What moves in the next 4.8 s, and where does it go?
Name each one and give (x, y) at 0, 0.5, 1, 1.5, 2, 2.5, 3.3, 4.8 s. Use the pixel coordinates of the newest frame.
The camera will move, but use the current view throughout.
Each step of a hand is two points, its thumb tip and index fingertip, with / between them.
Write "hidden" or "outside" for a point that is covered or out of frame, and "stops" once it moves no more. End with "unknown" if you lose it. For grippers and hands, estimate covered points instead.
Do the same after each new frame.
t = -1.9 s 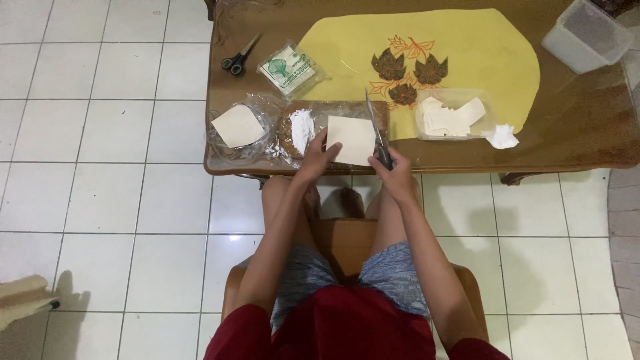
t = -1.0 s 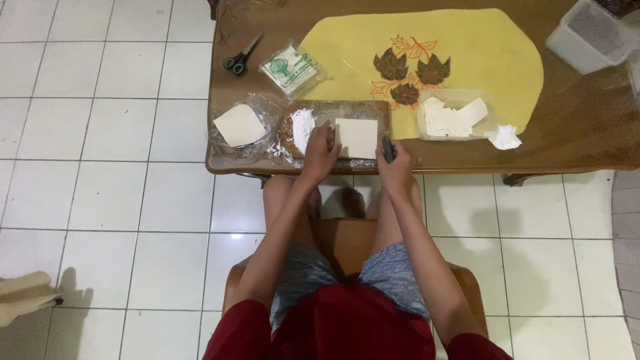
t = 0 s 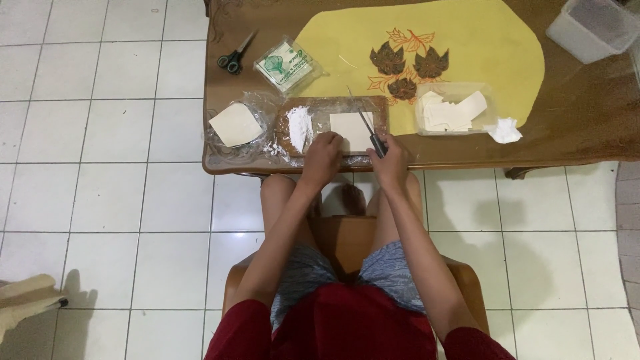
kitchen knife with dark handle: (367, 126) (370, 126) (357, 135) stops
left hand: (337, 152)/(341, 142) (348, 148)/(350, 131) (349, 145)/(350, 127) (352, 145)/(352, 126) (349, 141)/(352, 123) (350, 142)/(352, 120) stops
right hand: (367, 151)/(376, 140) (370, 149)/(380, 126) (358, 165)/(359, 143) stops

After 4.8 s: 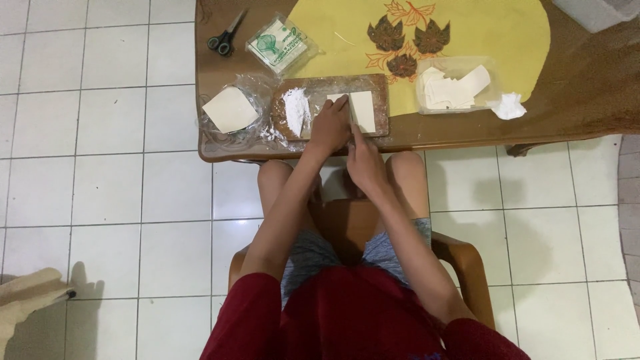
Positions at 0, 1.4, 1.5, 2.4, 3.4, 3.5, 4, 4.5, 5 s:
right hand: (353, 147)/(354, 124) (354, 142)/(354, 121) (355, 144)/(354, 121) (355, 157)/(354, 134) (358, 165)/(356, 140) (357, 163)/(357, 140) (355, 141)/(355, 119) (357, 155)/(357, 131) (356, 158)/(356, 134)

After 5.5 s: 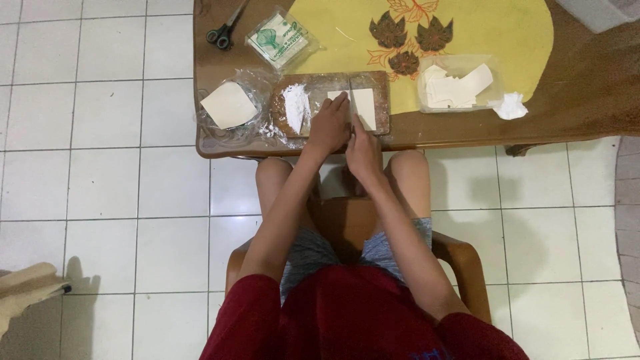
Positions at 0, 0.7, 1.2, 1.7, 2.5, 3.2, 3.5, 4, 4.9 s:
kitchen knife with dark handle: (354, 111) (354, 121) (355, 123) (354, 127) (356, 136) (355, 124) (355, 122) (358, 143) (356, 134)
right hand: (356, 135)/(355, 114) (356, 153)/(356, 130) (356, 158)/(357, 133) (357, 160)/(357, 137) (358, 174)/(359, 149) (356, 159)/(356, 134) (356, 154)/(357, 130) (360, 182)/(360, 158) (358, 171)/(360, 146)

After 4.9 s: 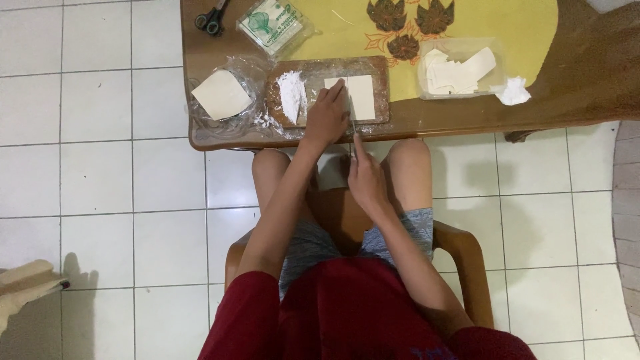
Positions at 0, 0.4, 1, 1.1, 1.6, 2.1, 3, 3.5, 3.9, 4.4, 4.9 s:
kitchen knife with dark handle: (354, 123) (355, 133) (355, 129) (356, 136) (354, 116) (354, 134) (354, 136) (353, 125) (355, 126) (355, 135) (353, 114)
right hand: (356, 161)/(358, 135) (356, 171)/(357, 147) (358, 169)/(357, 143) (360, 174)/(359, 150) (357, 151)/(356, 126) (357, 173)/(357, 148) (355, 174)/(356, 148) (354, 161)/(355, 137) (355, 163)/(357, 138) (358, 172)/(358, 148) (355, 149)/(356, 125)

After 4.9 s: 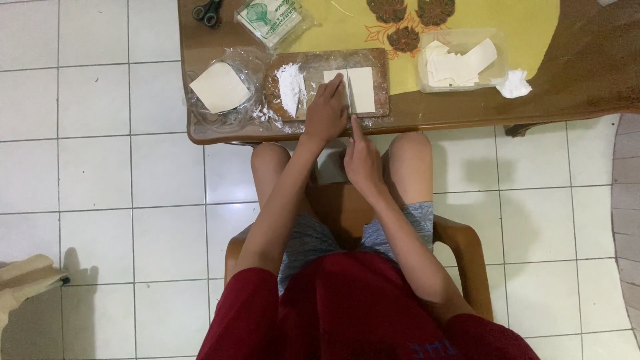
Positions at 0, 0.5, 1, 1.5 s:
kitchen knife with dark handle: (352, 106) (370, 131) (385, 133) (386, 132)
left hand: (344, 107)/(342, 82) (346, 110)/(344, 82) (352, 111)/(340, 70) (338, 73)/(345, 74)
right hand: (354, 142)/(355, 117) (371, 167)/(371, 139) (389, 161)/(389, 136) (389, 159)/(390, 134)

